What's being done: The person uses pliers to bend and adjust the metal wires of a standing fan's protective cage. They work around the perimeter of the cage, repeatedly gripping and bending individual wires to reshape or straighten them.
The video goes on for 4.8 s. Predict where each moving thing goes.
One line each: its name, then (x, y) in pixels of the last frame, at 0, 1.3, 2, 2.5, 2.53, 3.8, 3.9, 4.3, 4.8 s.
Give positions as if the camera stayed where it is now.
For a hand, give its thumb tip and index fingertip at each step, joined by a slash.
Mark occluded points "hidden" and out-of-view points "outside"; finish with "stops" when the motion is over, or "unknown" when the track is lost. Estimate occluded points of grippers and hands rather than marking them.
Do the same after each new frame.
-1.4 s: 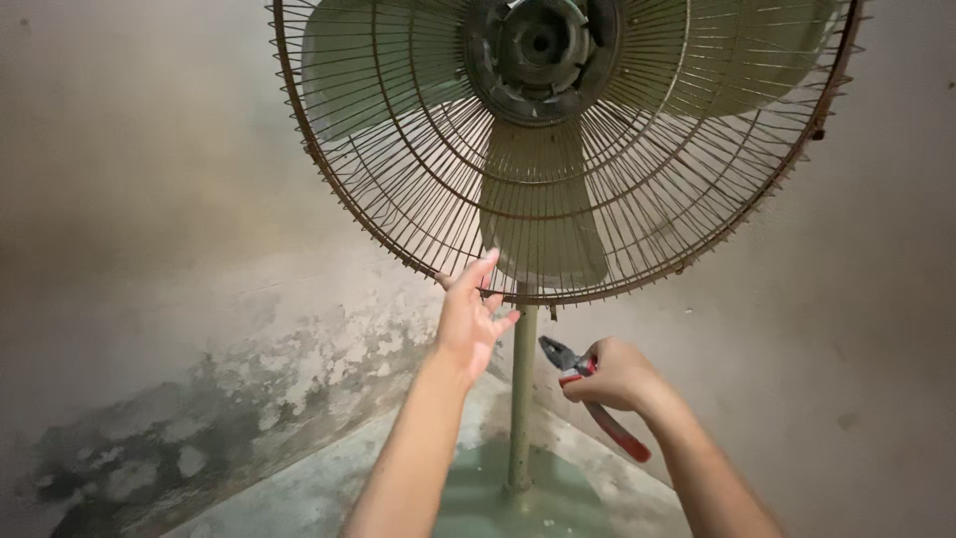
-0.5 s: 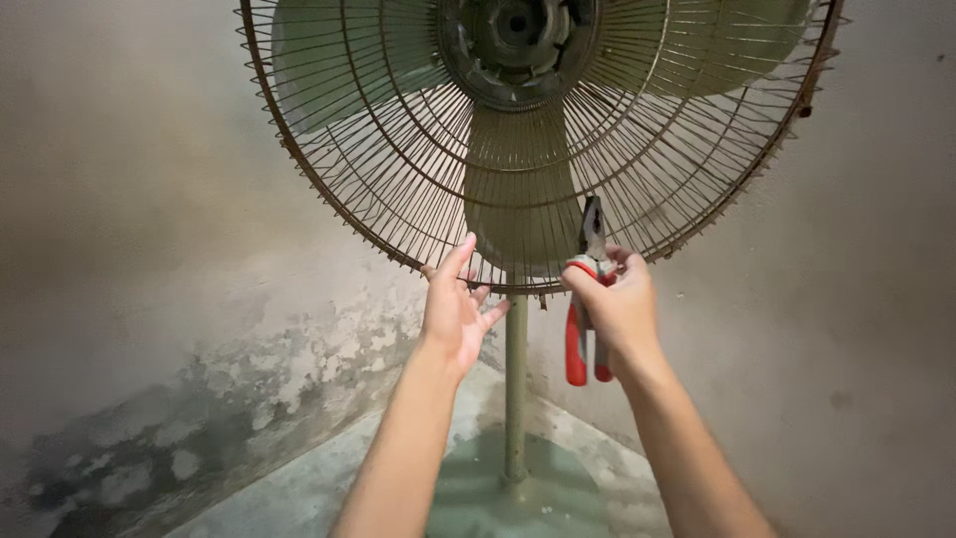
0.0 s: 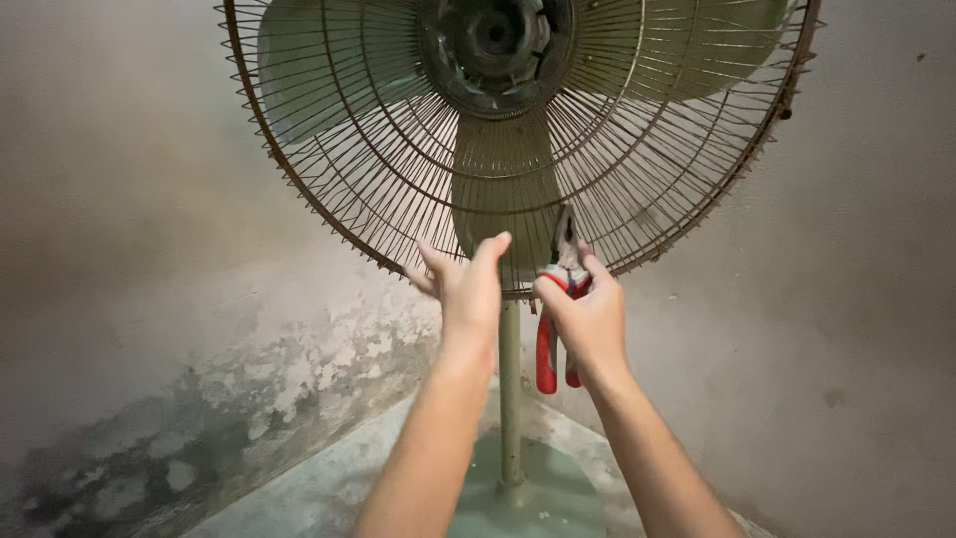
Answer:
red and gray handled pliers: (562, 291) (704, 287) (690, 293) (652, 330) (651, 331) (645, 324) (643, 325) (686, 335) (659, 336)
left hand: (501, 232)/(413, 239) (618, 266)/(693, 192) (628, 268)/(686, 197) (629, 268)/(688, 196) (629, 268)/(687, 196) (619, 267)/(682, 197) stops
right hand: (538, 284)/(567, 252) (692, 287)/(704, 283) (721, 293)/(698, 281) (679, 321)/(641, 319) (677, 321)/(640, 321) (662, 299)/(622, 300) (661, 299)/(622, 303) (689, 310)/(669, 318) (678, 328)/(665, 320)

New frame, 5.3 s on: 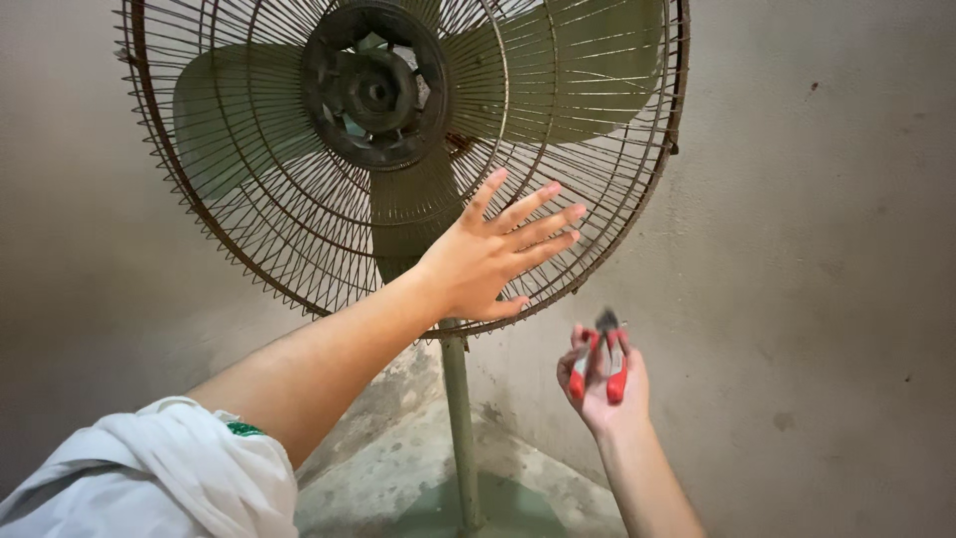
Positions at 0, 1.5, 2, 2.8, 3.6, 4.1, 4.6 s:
red and gray handled pliers: (602, 350) (588, 340) (595, 358) (597, 355) (595, 352) (593, 350) (622, 351)
left hand: (523, 302)/(573, 232) (511, 300)/(573, 237) stops
right hand: (617, 335)/(589, 331) (576, 366)/(601, 349) (594, 370)/(593, 366) (593, 370)/(596, 383) (579, 349)/(629, 338) (578, 359)/(599, 353) (613, 360)/(622, 349)

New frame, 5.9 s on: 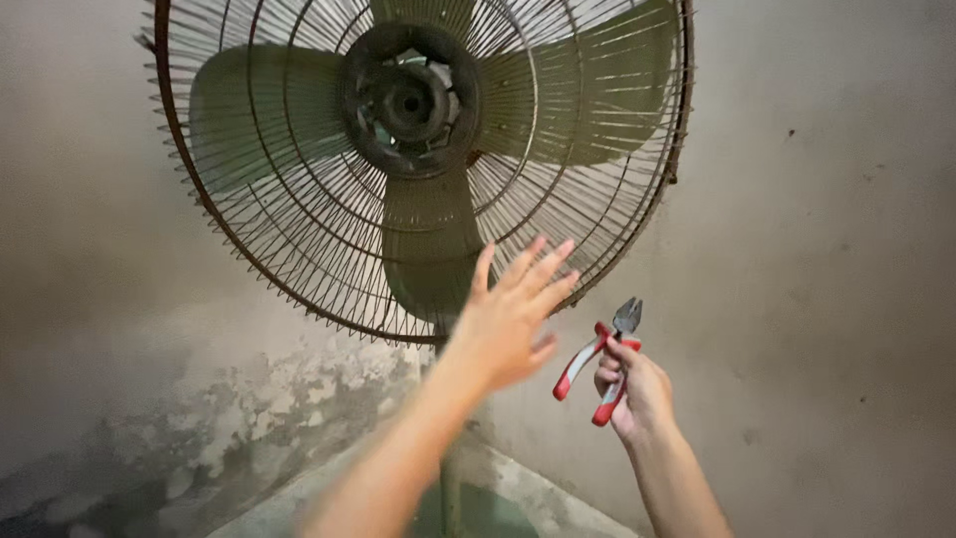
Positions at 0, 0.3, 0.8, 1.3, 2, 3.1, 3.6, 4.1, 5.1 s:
red and gray handled pliers: (609, 348) (580, 337) (564, 339) (563, 370) (611, 382) (603, 365) (563, 368) (559, 358) (557, 362)
green standing fan with wire cage: (412, 103) (412, 103) (412, 103) (412, 103) (430, 148) (411, 102) stops
left hand: (554, 337)/(572, 276) (544, 377)/(550, 342) (533, 374)/(539, 345) (524, 370)/(506, 342) (489, 316)/(500, 324) (606, 399)/(574, 396) (566, 362)/(526, 385) (562, 358)/(531, 381) (556, 355)/(524, 385)
right hand: (614, 342)/(618, 342) (591, 331)/(594, 334) (578, 346)/(577, 331) (566, 341)/(567, 340) (629, 353)/(612, 364) (582, 356)/(600, 358) (594, 353)/(558, 344) (580, 345)/(562, 338) (582, 344)/(541, 339)

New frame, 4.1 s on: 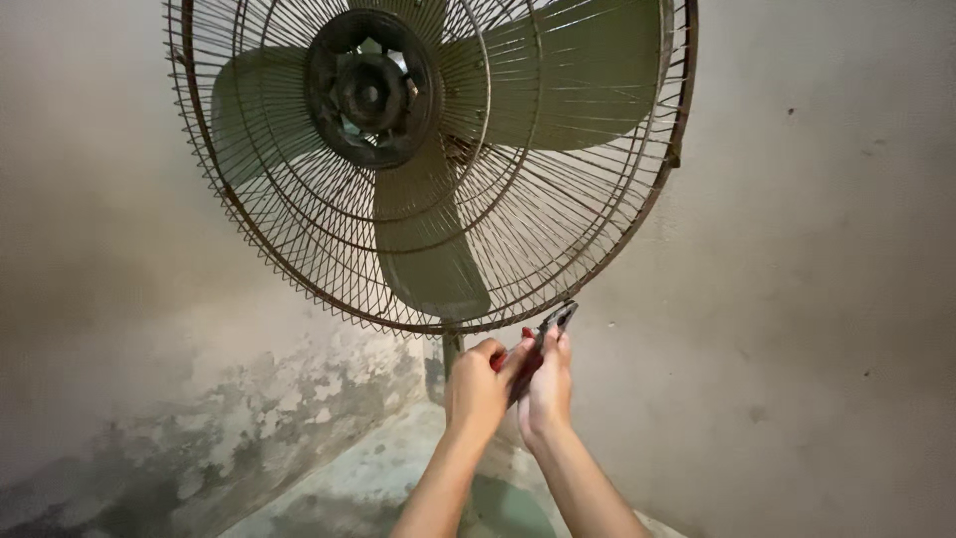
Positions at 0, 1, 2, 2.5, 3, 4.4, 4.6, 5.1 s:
red and gray handled pliers: (535, 347) (533, 350) (535, 357) (536, 355) (543, 359) (563, 349) (557, 355) (545, 353)
left hand: (531, 345)/(504, 370) (526, 342)/(497, 373) (551, 401)/(524, 393) (545, 404)/(547, 382) (539, 407)/(521, 373) (551, 374)/(465, 341) (528, 368)/(482, 352) (514, 359)/(494, 379)
right hand: (559, 333)/(543, 327) (563, 332)/(522, 328) (546, 323)/(550, 322) (525, 347)/(491, 356) (522, 360)/(510, 367) (545, 338)/(532, 342) (538, 342)/(532, 372) (536, 343)/(534, 376)

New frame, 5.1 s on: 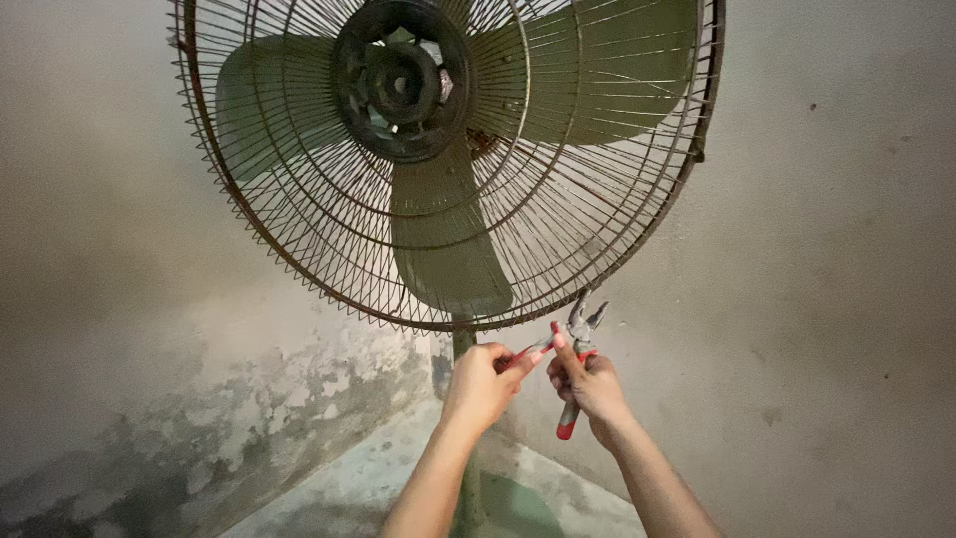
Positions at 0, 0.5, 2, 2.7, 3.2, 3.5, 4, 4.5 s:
left hand: (539, 357)/(517, 377) (539, 359)/(520, 373) (551, 402)/(540, 384) (528, 384)/(520, 386) (546, 368)/(529, 370) (551, 366)/(535, 365) (558, 355)/(539, 364) (561, 351)/(548, 362)
right hand: (558, 341)/(555, 375) (559, 338)/(549, 365) (561, 342)/(551, 343) (572, 339)/(550, 372) (581, 328)/(551, 366) (589, 326)/(552, 358) (594, 323)/(551, 360) (597, 321)/(554, 357)

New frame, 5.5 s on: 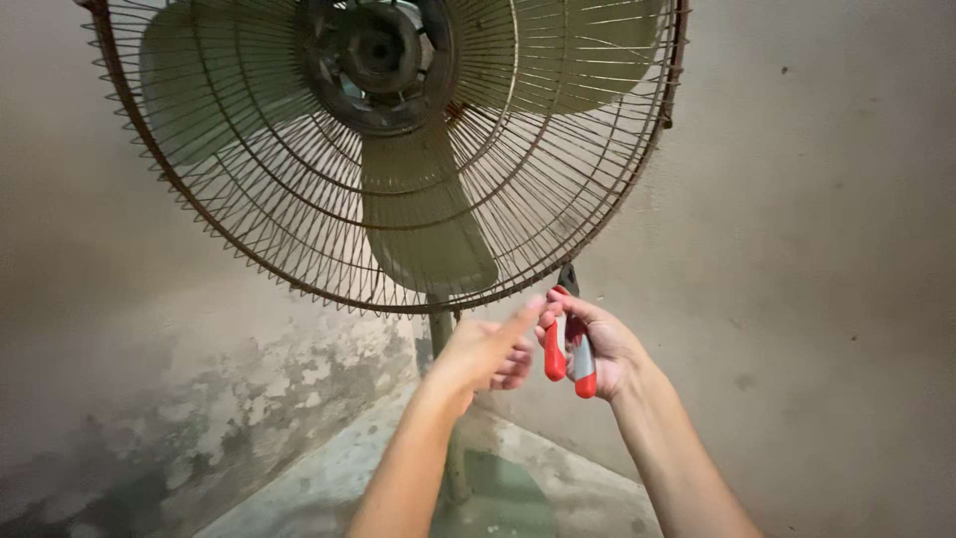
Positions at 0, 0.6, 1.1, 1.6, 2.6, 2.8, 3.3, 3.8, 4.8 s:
red and gray handled pliers: (568, 324) (577, 326) (583, 330) (591, 329) (593, 320) (593, 321) (605, 332) (659, 309) (635, 301)
left hand: (536, 309)/(532, 343) (456, 282)/(477, 288) (456, 284)/(482, 297) (456, 282)/(481, 294) (459, 282)/(488, 288) (458, 281)/(485, 286) (458, 279)/(483, 283) (457, 281)/(478, 296) (461, 281)/(477, 294)
right hand: (558, 292)/(558, 305) (560, 301)/(565, 303) (557, 318)/(559, 325) (567, 316)/(571, 312) (587, 280)/(585, 297) (585, 285)/(580, 299) (581, 313)/(585, 336) (634, 291)/(639, 316) (630, 301)/(616, 292)

